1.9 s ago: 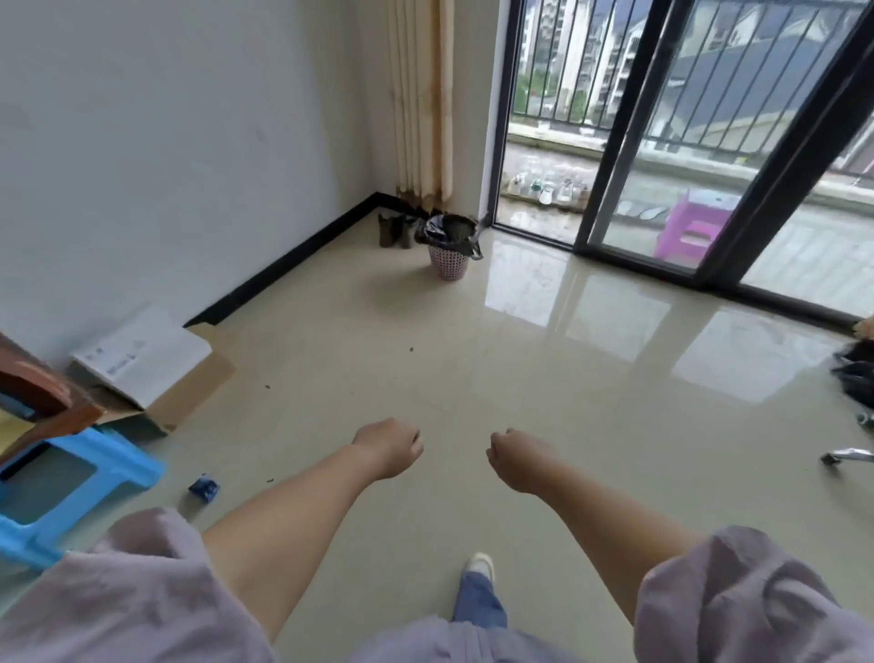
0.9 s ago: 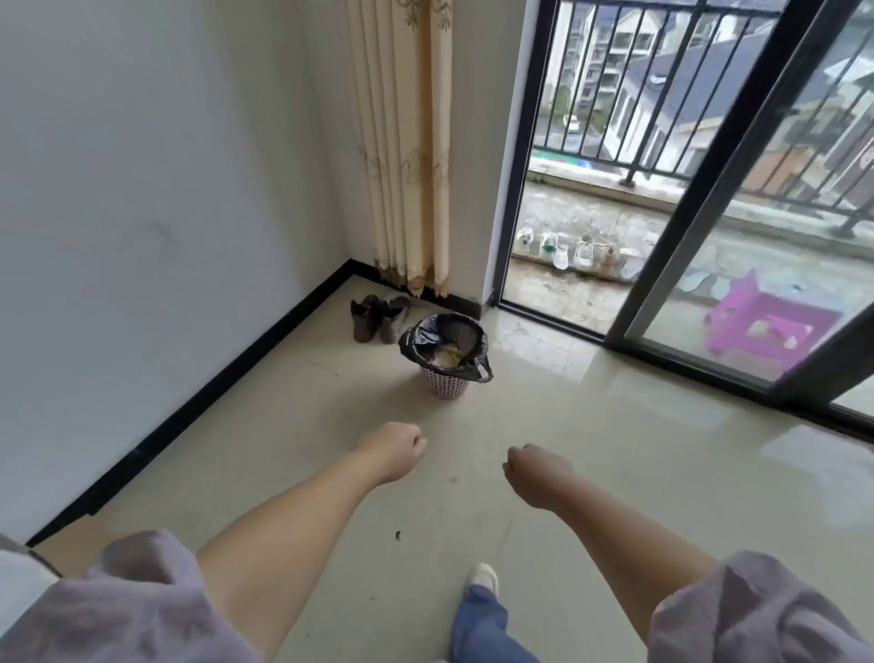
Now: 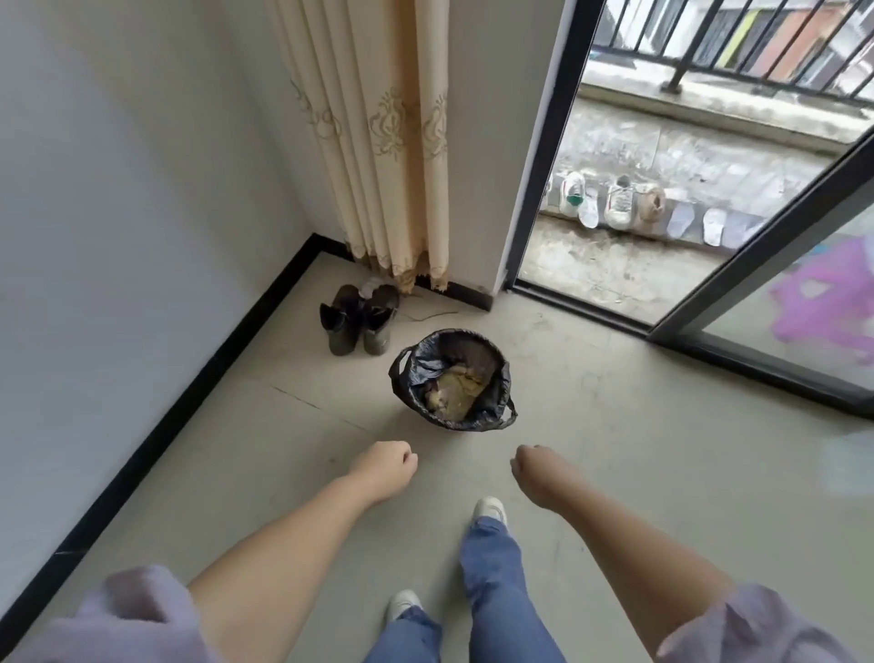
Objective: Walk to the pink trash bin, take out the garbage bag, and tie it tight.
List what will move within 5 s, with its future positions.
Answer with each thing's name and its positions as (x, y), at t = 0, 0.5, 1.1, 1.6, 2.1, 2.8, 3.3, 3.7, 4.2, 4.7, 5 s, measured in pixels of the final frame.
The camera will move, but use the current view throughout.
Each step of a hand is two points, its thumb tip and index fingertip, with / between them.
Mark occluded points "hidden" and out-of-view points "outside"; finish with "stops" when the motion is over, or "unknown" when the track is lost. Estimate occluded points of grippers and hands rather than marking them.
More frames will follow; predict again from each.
black garbage bag: (455, 380) (455, 380) (454, 383) (451, 388) (449, 392) (452, 390) (461, 405) (457, 417) (452, 421) (455, 426) (450, 435)
left hand: (410, 452)/(400, 470) (419, 411)/(422, 420) (423, 393)/(404, 398) (410, 403)/(417, 408) (409, 403)/(412, 407) (453, 399)/(460, 401) (458, 396)/(450, 372) (444, 394)/(456, 387) (425, 386)/(431, 392) (442, 383)/(452, 384) (452, 398)/(459, 408)
right hand: (517, 454)/(526, 465) (501, 414)/(502, 425) (493, 406)/(491, 409) (496, 411)/(494, 419) (503, 408)/(501, 401) (458, 406)/(456, 390) (464, 418)/(462, 420) (484, 393)/(477, 373) (466, 414)/(454, 404) (478, 411)/(476, 384) (471, 416)/(461, 408)

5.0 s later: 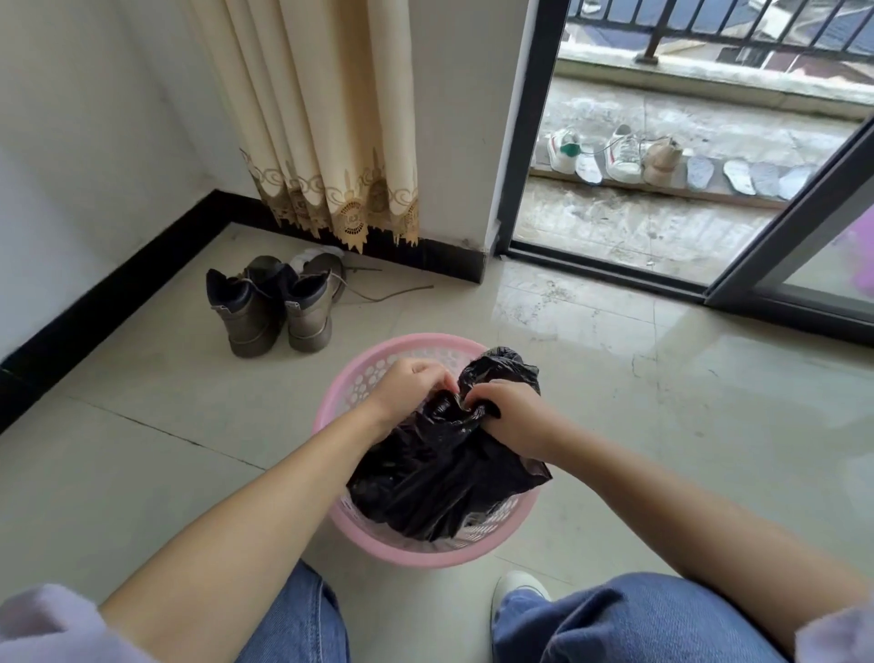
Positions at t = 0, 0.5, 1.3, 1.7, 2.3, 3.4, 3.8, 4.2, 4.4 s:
black garbage bag: (444, 458) (449, 465) (426, 436) (393, 305) (514, 383) (494, 439) (499, 440) (497, 443) (494, 432)
pink perforated trash bin: (426, 448) (426, 448) (425, 451) (330, 401) (315, 374) stops
left hand: (441, 378)/(458, 394) (461, 377)/(487, 377) (336, 418)/(338, 407) (257, 423)/(254, 410) (263, 436)/(243, 428) (414, 389)/(439, 363) (392, 323)/(406, 296) (426, 315)/(410, 322) (476, 313)/(440, 279)
right hand: (484, 414)/(461, 401) (499, 418)/(469, 408) (462, 356)/(446, 346) (469, 217)/(467, 193) (529, 318)/(511, 305) (547, 384)/(556, 382) (538, 360)/(567, 326) (603, 364)/(611, 371) (558, 324)/(563, 324)

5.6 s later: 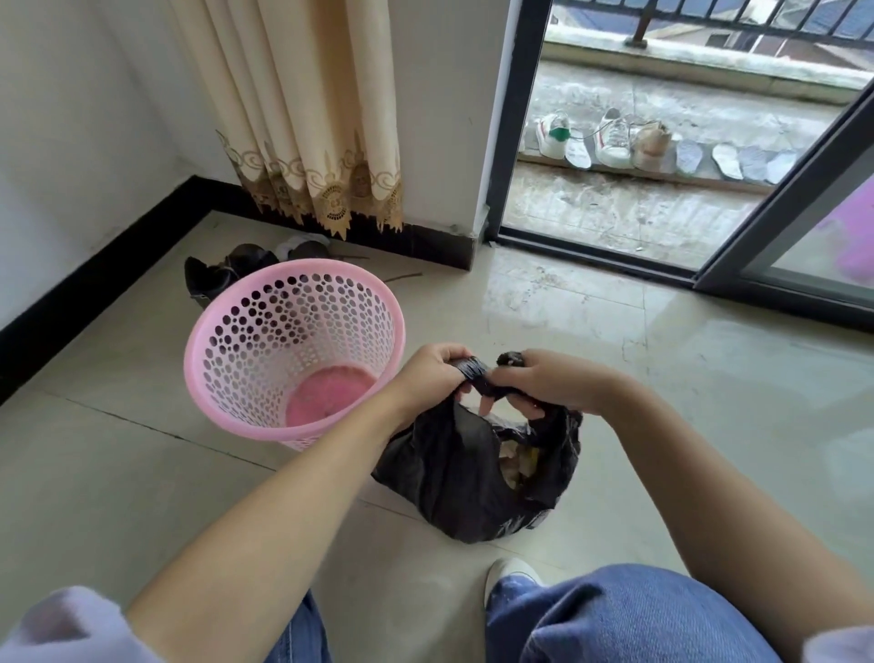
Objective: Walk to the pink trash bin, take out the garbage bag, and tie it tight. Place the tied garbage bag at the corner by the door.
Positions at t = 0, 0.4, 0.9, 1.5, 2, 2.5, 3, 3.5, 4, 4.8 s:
black garbage bag: (478, 458) (480, 475) (471, 467) (473, 479) (472, 481) (474, 485) (472, 477) (471, 480) (484, 450) hidden
left hand: (462, 376)/(479, 379) (481, 400)/(488, 376) (438, 393)/(423, 404) (335, 475)/(332, 467) (415, 424)/(441, 427) (487, 399)/(503, 377) (471, 382)/(471, 391) (470, 396)/(463, 407) (480, 389)/(461, 402) unknown
right hand: (484, 373)/(485, 414) (495, 388)/(483, 365) (514, 343)/(507, 365) (620, 440)/(624, 429) (545, 333)/(538, 339) (466, 378)/(459, 401) (465, 404)/(478, 396) (505, 386)/(513, 399) (506, 381)/(518, 387) outside

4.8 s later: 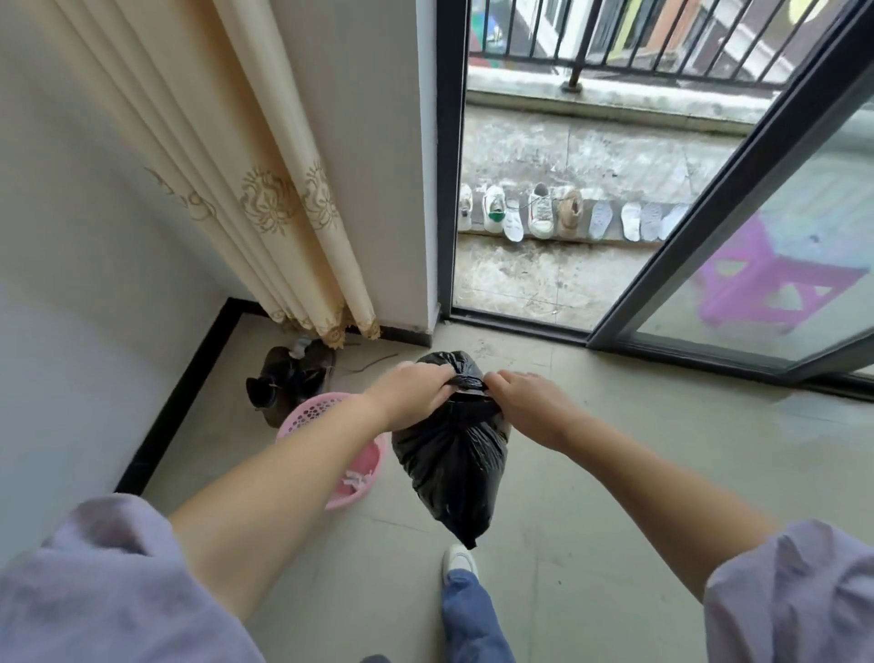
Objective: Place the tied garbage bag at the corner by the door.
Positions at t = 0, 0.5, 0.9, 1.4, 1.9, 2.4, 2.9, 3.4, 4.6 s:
black garbage bag: (453, 451) (499, 461) outside hidden hidden hidden hidden hidden hidden
left hand: (456, 379)/(446, 381) (525, 369)/(512, 370) outside/(750, 611) unknown
right hand: (501, 391)/(491, 385) (577, 393)/(578, 389) outside unknown

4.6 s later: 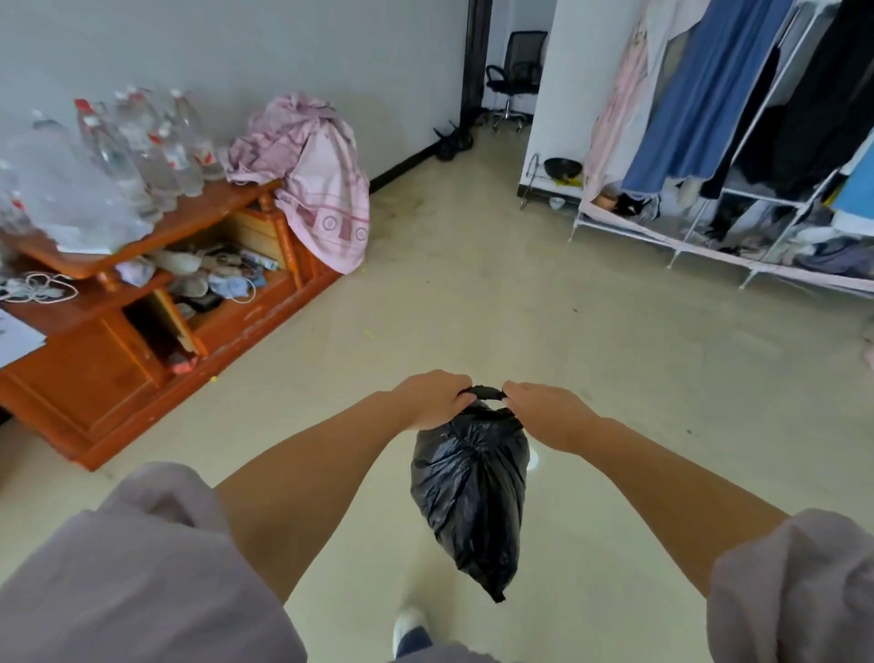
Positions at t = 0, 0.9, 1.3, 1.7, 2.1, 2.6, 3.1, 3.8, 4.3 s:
black garbage bag: (471, 489) (455, 212) (428, 156) (442, 132) (448, 113) (450, 91) (468, 81) (452, 72) (441, 100)
left hand: (471, 391)/(457, 402) (444, 177)/(437, 182) (431, 130)/(425, 133) (439, 109)/(435, 113) (444, 93)/(440, 96) (452, 75)/(449, 79) (463, 68)/(460, 73) (443, 64)/(443, 69) (427, 85)/(427, 86)
right hand: (510, 398)/(517, 404) (460, 177)/(466, 183) (445, 131)/(448, 133) (450, 108)/(454, 113) (453, 93)/(457, 98) (460, 76)/(463, 80) (469, 67)/(472, 72) (450, 61)/(451, 66) (437, 92)/(438, 96)

